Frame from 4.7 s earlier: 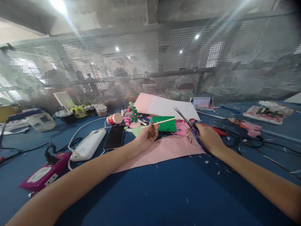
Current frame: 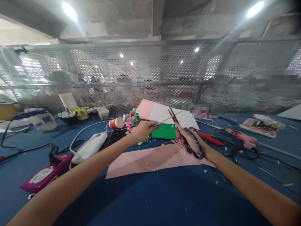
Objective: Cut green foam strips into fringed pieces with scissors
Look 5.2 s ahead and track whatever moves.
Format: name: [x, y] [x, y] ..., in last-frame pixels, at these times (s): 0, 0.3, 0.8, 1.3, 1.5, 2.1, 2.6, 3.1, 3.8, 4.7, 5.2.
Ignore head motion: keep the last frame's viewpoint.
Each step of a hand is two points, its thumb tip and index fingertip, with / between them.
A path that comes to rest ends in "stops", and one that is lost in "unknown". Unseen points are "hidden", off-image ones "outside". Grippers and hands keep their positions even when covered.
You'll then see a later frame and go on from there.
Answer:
blue-handled scissors: hidden [182, 131] [183, 133] [183, 133] [183, 133] [174, 123] [150, 116] [150, 116] [180, 131] stops
thin wooden stick: [162, 122] [163, 122] [165, 122] [164, 121] [164, 121] [157, 115] [141, 119] [141, 118] [163, 118] [165, 118] [164, 120]
left hand: [158, 126]/[160, 128] [156, 127]/[160, 126] [152, 129]/[158, 124] [151, 129]/[159, 125] [150, 129]/[158, 125] [143, 123]/[145, 122] [134, 131]/[138, 127] [136, 132]/[139, 130] [153, 124]/[159, 117] [150, 125]/[160, 118] [151, 127]/[160, 122]

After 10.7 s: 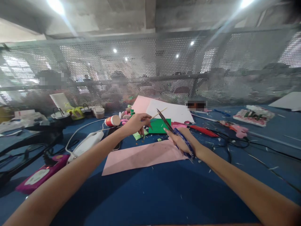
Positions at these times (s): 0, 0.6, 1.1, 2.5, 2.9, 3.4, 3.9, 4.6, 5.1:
thin wooden stick: [153, 117] [154, 120] [157, 120] [158, 117] [157, 119] [156, 121] [154, 116] [156, 118] [158, 121]
left hand: [152, 122]/[153, 121] [154, 123]/[157, 122] [157, 124]/[159, 124] [153, 122]/[155, 117] [155, 124]/[153, 122] [149, 125]/[154, 124] [150, 118]/[149, 127] [153, 121]/[153, 122] [151, 125]/[154, 125]
right hand: [164, 130]/[176, 146] [168, 127]/[173, 141] [169, 126]/[172, 143] [166, 131]/[169, 138] [164, 130]/[171, 144] [164, 132]/[170, 145] unknown

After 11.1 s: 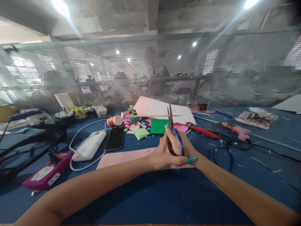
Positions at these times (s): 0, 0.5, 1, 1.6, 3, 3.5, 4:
thin wooden stick: [159, 116] [161, 114] [160, 116] [160, 121] [157, 121] [156, 122] [156, 124]
left hand: [187, 161]/[171, 129] [194, 162]/[180, 131] [156, 120]/[163, 113] [155, 125]/[157, 129] [159, 127]/[158, 129] [157, 125]/[156, 129] [158, 126]/[156, 131]
right hand: [163, 127]/[169, 139] [165, 126]/[169, 140] [166, 127]/[172, 139] [168, 132]/[170, 134] [168, 133]/[171, 136] [167, 135]/[170, 139] [167, 136]/[171, 141]

